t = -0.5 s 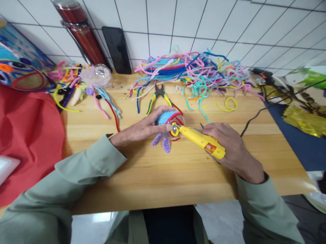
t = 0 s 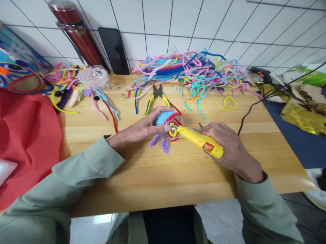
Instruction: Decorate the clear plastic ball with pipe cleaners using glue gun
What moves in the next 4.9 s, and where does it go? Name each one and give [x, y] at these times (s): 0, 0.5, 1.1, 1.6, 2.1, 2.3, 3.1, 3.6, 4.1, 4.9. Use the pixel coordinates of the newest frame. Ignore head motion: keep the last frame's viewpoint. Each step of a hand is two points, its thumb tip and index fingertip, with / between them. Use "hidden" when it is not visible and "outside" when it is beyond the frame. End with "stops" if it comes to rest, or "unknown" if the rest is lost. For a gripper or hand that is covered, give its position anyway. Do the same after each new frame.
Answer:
yellow glue gun: [200, 140] [201, 140] [201, 140] [201, 140] [202, 141] [201, 140] [203, 140] [202, 139] [253, 112] [255, 129]
right hand: [202, 141]/[199, 141] [201, 141]/[202, 143] [202, 142]/[203, 144] [202, 140]/[204, 145] [203, 140]/[206, 146] [203, 140]/[205, 145] [204, 140]/[206, 146] [203, 140]/[204, 145] [238, 123]/[239, 123] [186, 139]/[173, 128]

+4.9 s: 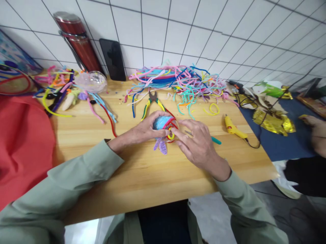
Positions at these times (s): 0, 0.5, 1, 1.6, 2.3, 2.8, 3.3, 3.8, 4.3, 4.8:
teal-handled needle-nose pliers: [216, 140] [216, 140] [216, 140] [199, 140] [189, 144] stops
right hand: [180, 139]/[169, 129] [176, 139]/[166, 131] [196, 145]/[201, 128] [200, 144]/[199, 134] [192, 147]/[189, 138] [193, 148]/[188, 137] stops

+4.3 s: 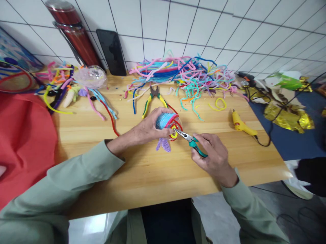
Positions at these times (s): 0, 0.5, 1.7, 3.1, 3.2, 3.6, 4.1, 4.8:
teal-handled needle-nose pliers: [192, 142] [192, 142] [193, 142] [192, 143] [192, 143] [197, 140] [204, 130] [211, 136]
right hand: [195, 146]/[191, 134] [194, 145]/[190, 134] [195, 145]/[192, 133] [194, 146]/[189, 134] [194, 146]/[189, 134] [197, 144]/[192, 133] [204, 134]/[203, 128] [178, 129]/[178, 123]

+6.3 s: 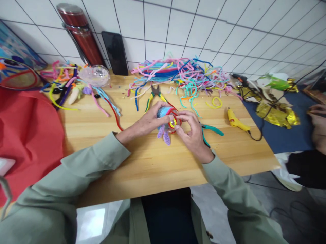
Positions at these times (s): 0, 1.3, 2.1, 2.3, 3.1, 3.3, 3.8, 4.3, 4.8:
clear plastic ball decorated with pipe cleaners: [168, 119] [171, 124] [174, 125] [174, 124] [172, 120] stops
left hand: [173, 117]/[170, 111] [166, 101]/[176, 114] [174, 122]/[169, 108] [175, 122]/[168, 106] [178, 127]/[168, 108] [178, 128]/[168, 108] [178, 128]/[168, 108] [175, 126]/[168, 110] [175, 126]/[167, 111]
right hand: [175, 125]/[175, 118] [182, 121]/[177, 113] [183, 122]/[181, 118] [183, 120]/[181, 119] [180, 123]/[181, 119] [179, 123]/[181, 120] [178, 123]/[181, 121] [186, 123]/[187, 118] [201, 134]/[200, 127]

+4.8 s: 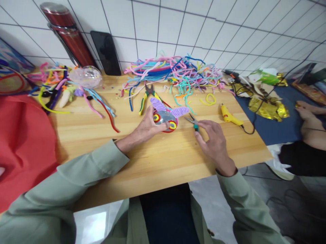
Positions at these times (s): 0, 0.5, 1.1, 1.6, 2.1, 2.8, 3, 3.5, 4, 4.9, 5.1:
yellow glue gun: [229, 117] [229, 117] [224, 113] [195, 124] stops
left hand: [170, 124]/[161, 110] [168, 124]/[163, 110] [167, 121]/[163, 107] [167, 118]/[164, 106] [167, 119]/[165, 105] [168, 118]/[165, 107] stops
right hand: [196, 131]/[195, 124] [211, 124]/[211, 116] [225, 119]/[223, 113] [190, 130]/[187, 125] [188, 131]/[187, 129] [187, 130]/[191, 132] [188, 130]/[192, 133] [187, 130]/[192, 133] stops

